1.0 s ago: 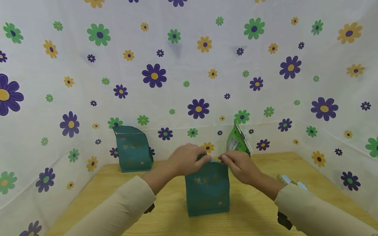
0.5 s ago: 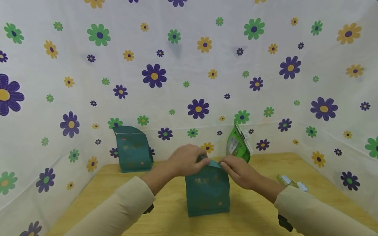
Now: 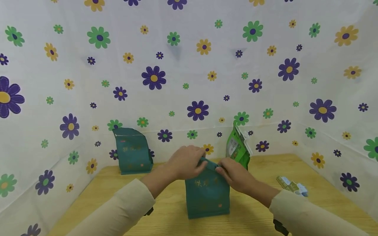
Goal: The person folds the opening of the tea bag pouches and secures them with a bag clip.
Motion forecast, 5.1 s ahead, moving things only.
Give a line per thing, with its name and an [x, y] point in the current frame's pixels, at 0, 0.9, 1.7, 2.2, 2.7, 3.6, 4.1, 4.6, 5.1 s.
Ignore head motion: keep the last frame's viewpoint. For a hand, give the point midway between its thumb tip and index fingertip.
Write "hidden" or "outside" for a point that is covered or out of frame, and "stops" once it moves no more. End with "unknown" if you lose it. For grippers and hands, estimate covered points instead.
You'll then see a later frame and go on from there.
beige and white bag clip: [289, 187] [289, 187] [289, 187] [289, 187] [290, 190] [258, 175] [242, 165] [238, 168] [230, 168]
right hand: [210, 167] [236, 157] [266, 165] [280, 180] [276, 177] [245, 166] [237, 158] [232, 160] [226, 161]

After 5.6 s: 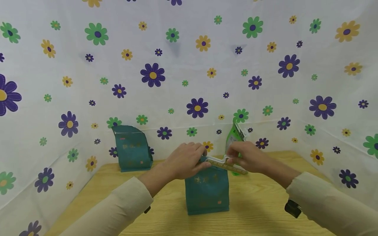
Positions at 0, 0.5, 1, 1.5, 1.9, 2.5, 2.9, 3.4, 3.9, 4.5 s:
teal tea pouch: [207, 187] [207, 188] [207, 188] [207, 187] [206, 185] [208, 186] [208, 184] [208, 175] [208, 167] [210, 163]
beige and white bag clip: [226, 164] [217, 163] [215, 160] [214, 160] [215, 161] [216, 167] [214, 166] [212, 158] [214, 150] [214, 147]
left hand: [200, 158] [199, 157] [199, 156] [193, 156] [189, 153] [191, 148] [182, 147] [149, 149] [135, 152] [135, 151]
right hand: [219, 157] [211, 155] [211, 158] [214, 166] [216, 169] [210, 181] [206, 182] [205, 172] [208, 163] [210, 159]

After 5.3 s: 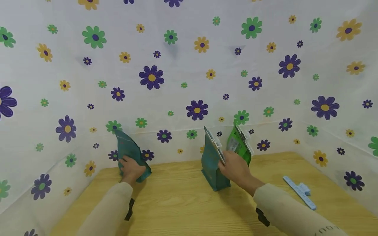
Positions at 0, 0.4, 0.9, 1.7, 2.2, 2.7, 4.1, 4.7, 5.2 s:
teal tea pouch: [214, 163] [216, 159] [214, 154] [209, 148] stops
teal tea pouch: [131, 155] [140, 161] [148, 163] [166, 168] [175, 170] [182, 176] [184, 181] [188, 182] [196, 189]
beige and white bag clip: [216, 146] [218, 142] [218, 138] [215, 138] stops
left hand: [130, 159] [135, 162] [140, 166] [157, 171] [166, 173] [174, 176] [181, 147] [186, 154] [193, 157]
right hand: [214, 159] [216, 156] [215, 154] [214, 160] [201, 161] [181, 167] [198, 166] [203, 164] [207, 160]

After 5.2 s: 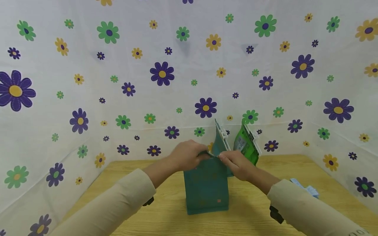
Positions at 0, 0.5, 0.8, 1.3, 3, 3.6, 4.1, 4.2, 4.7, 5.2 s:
light blue bag clip: [306, 189] [306, 189] [306, 189] hidden [308, 194] [292, 173] [270, 167] [263, 166] [246, 166] [239, 166]
right hand: [215, 158] [208, 162] [209, 163] [215, 157] [294, 182] [275, 164] [256, 158] [251, 157] [238, 159] [232, 159]

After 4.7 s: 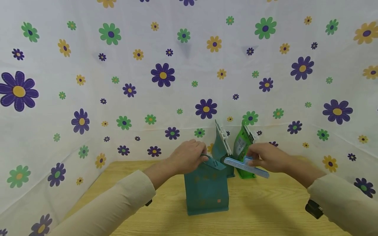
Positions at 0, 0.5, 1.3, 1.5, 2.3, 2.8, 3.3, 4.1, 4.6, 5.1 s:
teal tea pouch: [207, 187] [207, 187] [207, 186] [207, 186] [207, 186] [208, 183] [214, 180] [226, 180] [237, 178] hidden
light blue bag clip: [246, 167] [240, 167] [223, 163] [220, 162] [217, 160] [216, 158] [224, 159] [237, 160] [249, 159] hidden
left hand: [199, 155] [199, 155] [201, 156] [201, 155] [200, 152] [196, 153] [191, 153] [185, 157] [179, 160] unknown
right hand: [238, 159] [233, 160] [218, 157] [215, 155] [211, 153] [218, 166] [226, 174] [237, 176] [248, 175] unknown

